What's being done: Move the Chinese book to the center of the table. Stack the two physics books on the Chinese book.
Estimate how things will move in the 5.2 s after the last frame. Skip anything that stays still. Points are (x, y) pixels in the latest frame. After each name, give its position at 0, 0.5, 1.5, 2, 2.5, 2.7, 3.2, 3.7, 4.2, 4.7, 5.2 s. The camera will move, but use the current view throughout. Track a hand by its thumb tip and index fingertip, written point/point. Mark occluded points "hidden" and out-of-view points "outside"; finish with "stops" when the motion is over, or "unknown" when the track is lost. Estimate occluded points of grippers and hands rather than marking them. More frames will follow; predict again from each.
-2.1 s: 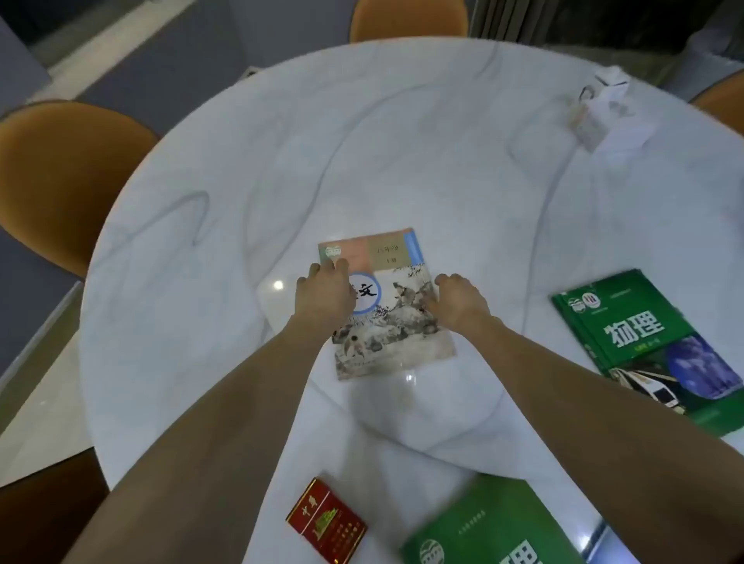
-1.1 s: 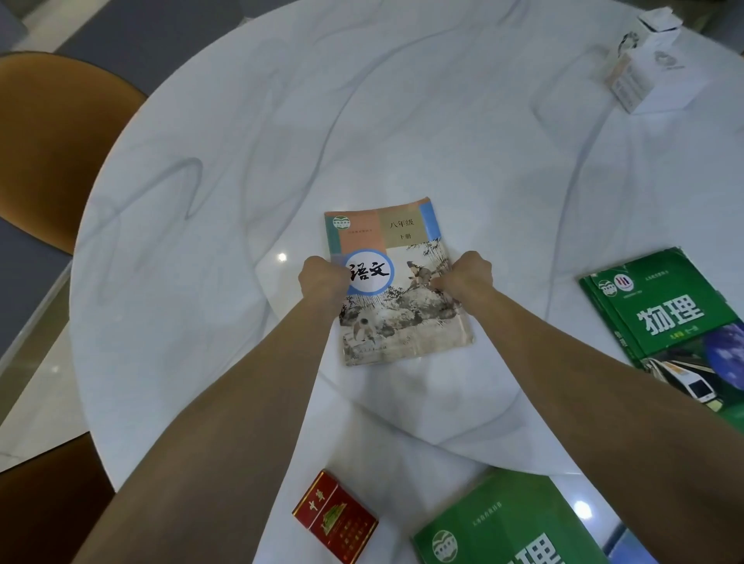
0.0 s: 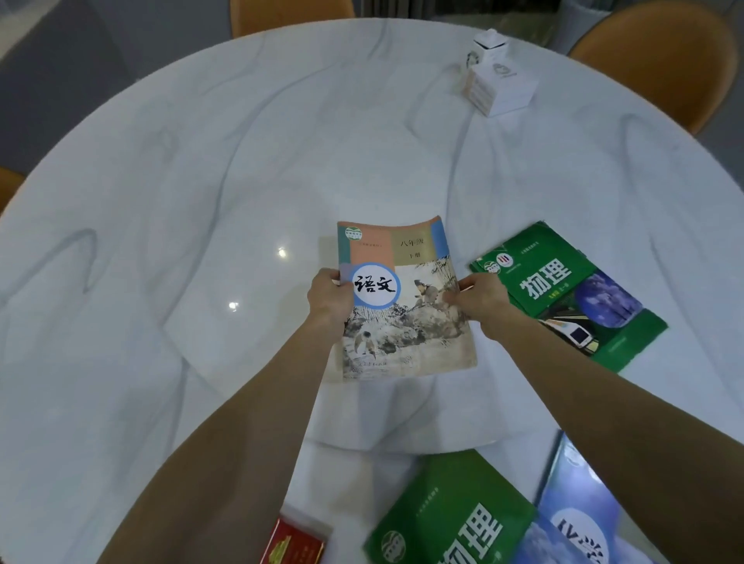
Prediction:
dark green physics textbook: (566, 297) (566, 297) (566, 297) (558, 304) (553, 304) (557, 304) (553, 277) (440, 272) (407, 305) stops
left hand: (343, 284)/(341, 277) (345, 298)/(342, 295) (456, 281)/(450, 268) (523, 307)/(507, 293) (524, 298)/(507, 298) (532, 304)/(515, 285) (507, 261)/(494, 227) (384, 256)/(381, 233) (356, 291)/(351, 272) (353, 292)/(345, 284) (351, 303)/(343, 309)
right hand: (443, 298)/(453, 299) (447, 310)/(453, 320) (555, 288)/(555, 280) (610, 286)/(614, 273) (589, 286)/(606, 286) (593, 288)/(605, 289) (591, 278)/(607, 282) (486, 277)/(487, 276) (453, 305)/(449, 307) (450, 300)/(451, 309) (447, 303)/(451, 310)

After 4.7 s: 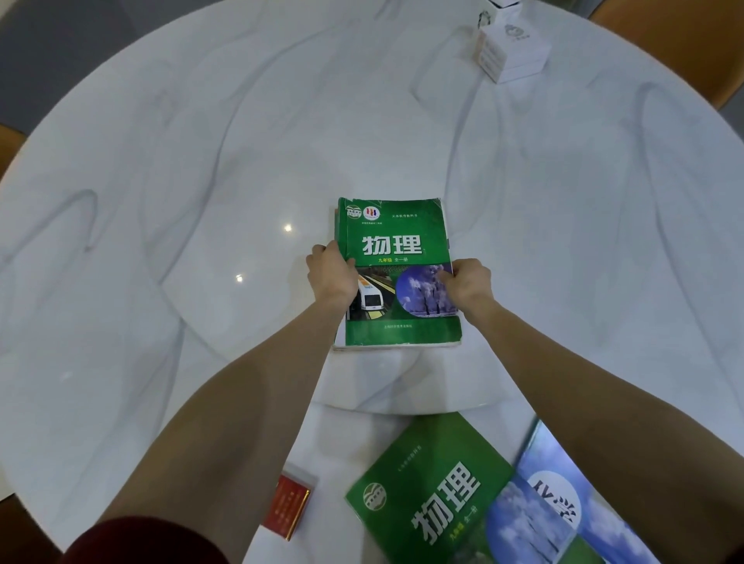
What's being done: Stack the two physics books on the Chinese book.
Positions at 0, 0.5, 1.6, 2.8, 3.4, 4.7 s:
dark green physics textbook: (398, 271) (395, 273) (411, 332) stops
lighter green physics textbook: (459, 515) (459, 515) (459, 515) (471, 556) (468, 520) (394, 250)
left hand: (346, 258)/(339, 250) (344, 269)/(337, 274) (368, 355)/(358, 350) outside (391, 544)/(374, 497) (339, 234)/(329, 222)
right hand: (443, 269)/(444, 278) (441, 272)/(445, 280) (485, 368)/(483, 364) (505, 519)/(516, 511) (529, 488)/(533, 480) (445, 243)/(445, 242)

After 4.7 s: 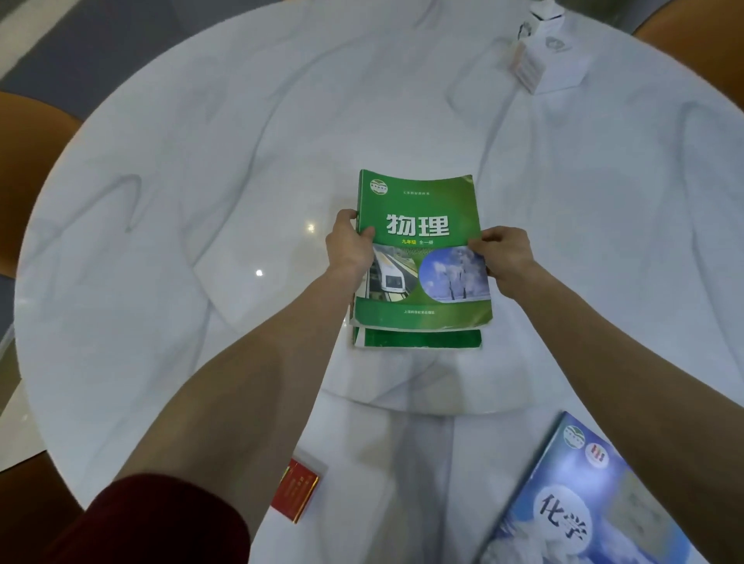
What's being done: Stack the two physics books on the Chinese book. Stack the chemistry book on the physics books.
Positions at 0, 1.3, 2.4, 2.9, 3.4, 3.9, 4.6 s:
lighter green physics textbook: (420, 250) (420, 272) stops
blue chemistry textbook: (587, 512) (587, 512) (587, 512) (555, 532) (587, 555) (558, 419) (443, 245)
left hand: (367, 230)/(358, 218) (369, 256)/(361, 261) (509, 411)/(496, 396) (550, 512)/(519, 478) (554, 519)/(552, 521) (497, 387)/(498, 388) (375, 230)/(374, 238)
right hand: (470, 247)/(471, 246) (475, 267)/(475, 276) (627, 450)/(614, 437) outside outside (667, 480)/(654, 482) (503, 243)/(499, 253)

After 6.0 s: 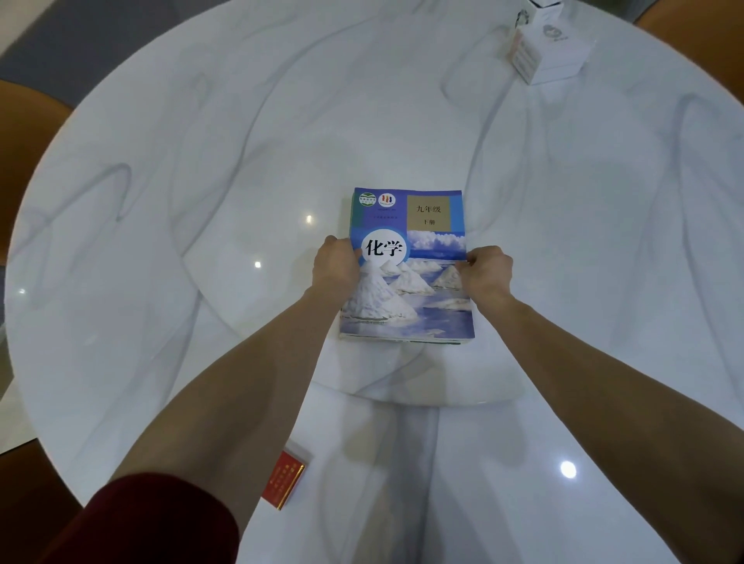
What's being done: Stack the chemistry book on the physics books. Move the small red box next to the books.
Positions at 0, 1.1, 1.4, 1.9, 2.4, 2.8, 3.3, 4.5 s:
small red box: (281, 478) (281, 478) (281, 478) (265, 477) (304, 405) (445, 338) (711, 345) (743, 396)
left hand: (352, 248)/(346, 260) (244, 373)/(239, 356) (262, 439)/(243, 413) (293, 489)/(266, 448) (335, 421)/(309, 370) (472, 370)/(454, 306) (710, 386)/(697, 322) (736, 423)/(731, 382)
right hand: (465, 262)/(461, 271) (316, 351)/(319, 332) (292, 415)/(294, 395) (290, 463)/(299, 460) (335, 392)/(334, 383) (477, 342)/(475, 333) (724, 364)/(713, 354) outside

